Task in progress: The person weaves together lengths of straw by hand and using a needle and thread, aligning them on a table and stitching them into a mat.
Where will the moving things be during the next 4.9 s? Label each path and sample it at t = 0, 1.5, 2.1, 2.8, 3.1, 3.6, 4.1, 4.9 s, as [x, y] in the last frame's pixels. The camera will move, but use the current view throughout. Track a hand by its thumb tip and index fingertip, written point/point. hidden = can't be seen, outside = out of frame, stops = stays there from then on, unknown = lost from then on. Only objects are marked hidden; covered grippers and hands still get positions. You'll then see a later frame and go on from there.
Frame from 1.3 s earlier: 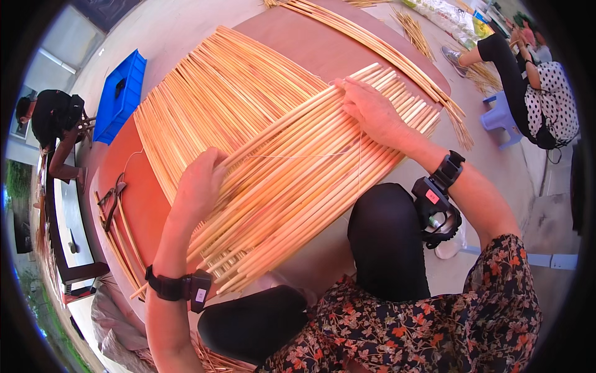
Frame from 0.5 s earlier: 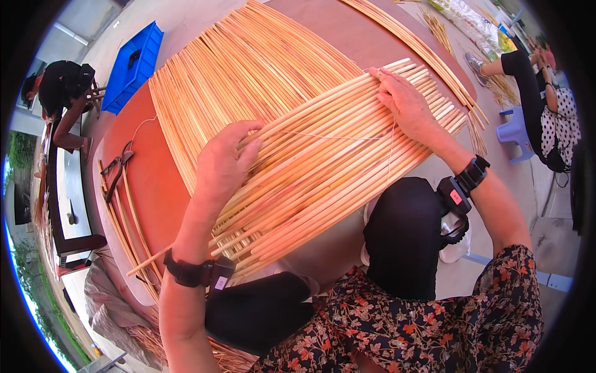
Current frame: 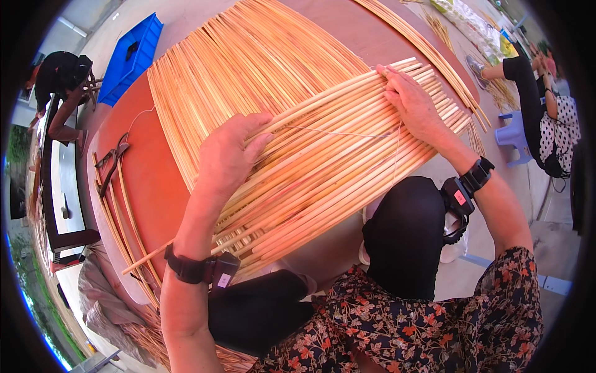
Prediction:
stitched straw mat: [331, 160] [340, 156] [337, 161] [343, 163] stops
needle with white thread: [386, 136] [401, 127] [291, 169] stops
right hand: [389, 91]/[391, 89] [411, 107]/[413, 104] [303, 144]/[310, 147] [302, 146]/[300, 155] unknown

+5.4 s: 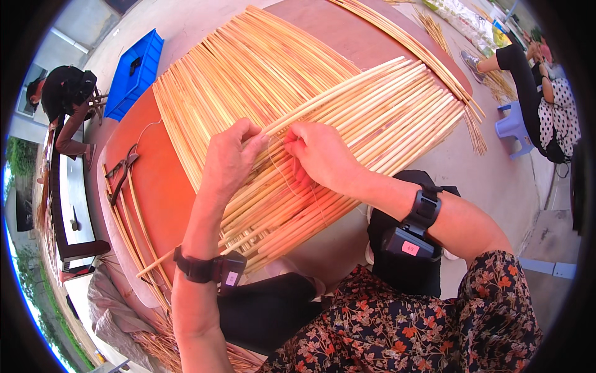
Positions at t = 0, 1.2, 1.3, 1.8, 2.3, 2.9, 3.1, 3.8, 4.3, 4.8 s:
stitched straw mat: [335, 160] [334, 164] [337, 163] [338, 161] [337, 165] [340, 161] [340, 161] [340, 160] [331, 155] [322, 158]
needle with white thread: [281, 171] [279, 170] [280, 169] [280, 167] [282, 172] [290, 174] [290, 174] [290, 172] [282, 158] [279, 158]
long straw stalk: [273, 129] [274, 129] [276, 126] [277, 122] [279, 127] [283, 125] [283, 125] [285, 128] [275, 117] [264, 122]
left hand: [265, 137]/[257, 136] [269, 138]/[261, 140] [270, 137]/[261, 138] [270, 132]/[262, 130] [275, 136]/[269, 133] [282, 134]/[274, 132] [285, 134]/[276, 132] [283, 135]/[276, 129] [273, 124]/[263, 121] [263, 122]/[255, 118]
right hand: [291, 143]/[292, 147] [283, 137]/[282, 147] [284, 135]/[282, 144] [284, 132]/[285, 138] [285, 131]/[283, 137] [284, 107]/[279, 126] [286, 107]/[281, 125] [285, 110]/[287, 120] [287, 99]/[291, 95] [260, 105]/[266, 105]

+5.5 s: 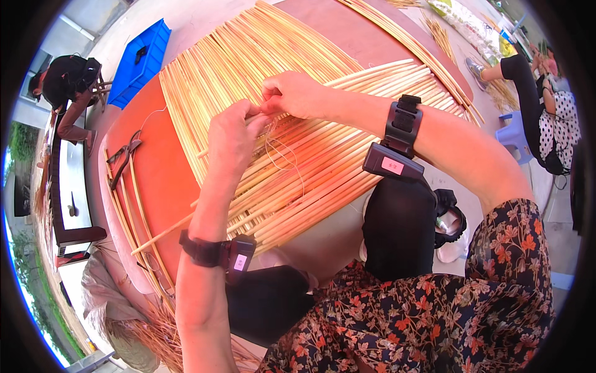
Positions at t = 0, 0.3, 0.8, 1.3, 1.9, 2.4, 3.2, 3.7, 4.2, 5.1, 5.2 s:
stitched straw mat: [321, 157] [322, 160] [320, 155] [322, 148] [328, 149] [336, 157] [393, 210] [449, 314] [259, 87] [199, 124] [199, 108]
needle with white thread: [279, 151] [276, 150] [264, 73] [272, 75] [267, 71] [261, 67] [319, 69] hidden hidden [133, 97] [146, 113]
long straw stalk: [264, 114] [260, 118] [273, 119] [276, 120] [271, 114] [272, 121] [324, 193] [301, 252] hidden hidden hidden
left hand: [267, 117]/[258, 114] [265, 119]/[256, 119] [269, 123]/[264, 119] [281, 136]/[271, 119] [288, 136]/[264, 95] [275, 139]/[254, 108] [328, 206]/[313, 204] [325, 265]/[279, 272] unknown
right hand: [266, 108]/[273, 106] [258, 92]/[265, 95] outside/[246, 6] outside outside outside/[255, 6] outside unknown

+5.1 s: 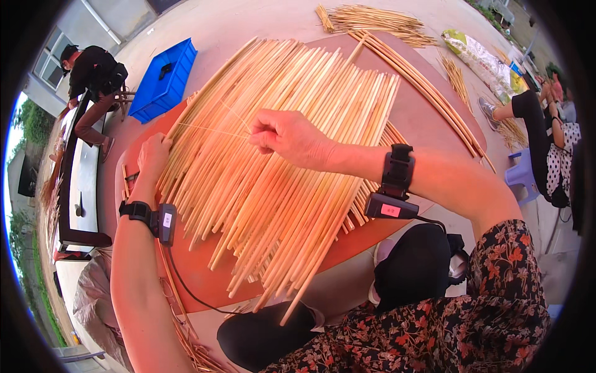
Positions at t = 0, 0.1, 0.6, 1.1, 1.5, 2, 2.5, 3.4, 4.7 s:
stitched straw mat: [275, 168] [276, 156] [304, 148] [302, 143] [302, 143] [302, 143] [299, 160] [331, 185] [295, 155]
needle with white thread: [223, 131] [229, 148] [250, 163] [230, 144] [228, 142] [239, 154] [294, 158] [220, 215] hidden
loose straw stalk: [340, 79] [340, 79] [340, 79] [328, 71] [419, 114] [415, 110] stops
left hand: [169, 140]/[164, 144] [169, 146]/[165, 151] [264, 112]/[258, 111] [307, 115]/[295, 115] [433, 145]/[420, 143] [191, 170]/[187, 163] [190, 168]/[180, 158] [264, 228]/[264, 221] [143, 76]/[136, 77]
right hand: [255, 138]/[262, 139] [265, 166]/[271, 161] [274, 172]/[280, 168] [262, 170]/[266, 166] [262, 165]/[267, 162] [284, 167]/[286, 163] [333, 151]/[337, 154] [289, 225]/[292, 214] [360, 185]/[358, 189]

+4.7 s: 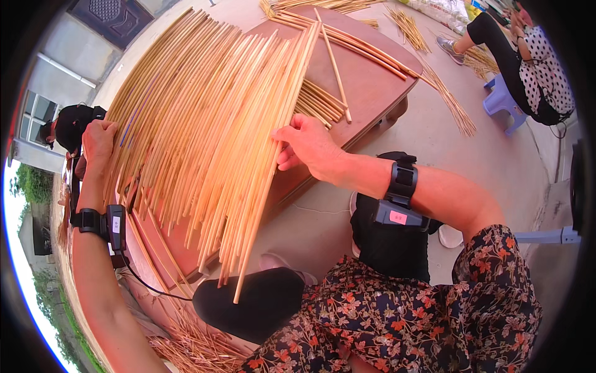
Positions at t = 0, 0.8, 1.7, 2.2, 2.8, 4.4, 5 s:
stitched straw mat: [205, 135] [236, 135] [244, 156] [207, 137] [212, 134] [223, 145] [223, 145]
left hand: [112, 120]/[108, 121] [147, 101]/[145, 101] [144, 106]/[142, 105] [142, 109]/[140, 110] [161, 101]/[158, 100] [159, 118]/[159, 118] [151, 156]/[154, 161]
right hand: [268, 140]/[272, 144] [262, 186]/[261, 195] [348, 149]/[348, 142] [320, 113]/[309, 94] [265, 135]/[253, 106] [273, 131]/[257, 106] [274, 124]/[256, 101]

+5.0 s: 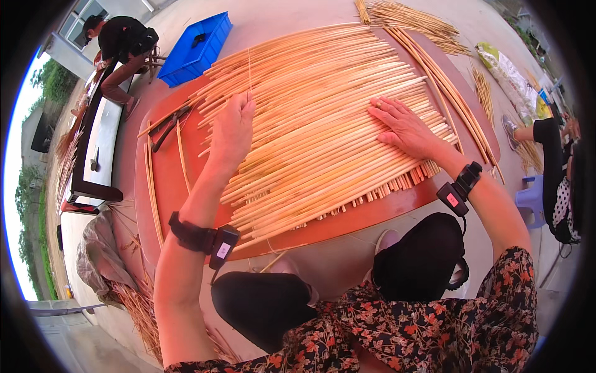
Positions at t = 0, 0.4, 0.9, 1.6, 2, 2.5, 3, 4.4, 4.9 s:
stitched straw mat: [317, 131] [317, 131] [317, 131] [312, 124] [319, 121] [326, 126] [350, 117] [370, 143] [370, 143]
needle with white thread: [250, 75] [265, 90] [269, 95] [178, 77] [169, 78] [137, 101] [148, 110] [343, 198] [230, 172]
long straw stalk: hidden hidden hidden hidden hidden [218, 172] [255, 181] [342, 236] [332, 208]
left hand: [253, 101]/[249, 107] [257, 117]/[254, 114] [271, 135]/[263, 123] [146, 76]/[146, 87] [133, 76]/[135, 87] [89, 104]/[89, 116] [91, 113]/[91, 125] [358, 235]/[345, 239] [171, 177]/[187, 178]
right hand: [381, 137]/[373, 108] [368, 139]/[363, 110] [363, 140]/[362, 109] [310, 204]/[307, 198] [337, 193]/[337, 189] [412, 131]/[413, 131] [391, 142]/[395, 124] [364, 223]/[354, 225] [347, 253]/[353, 245]

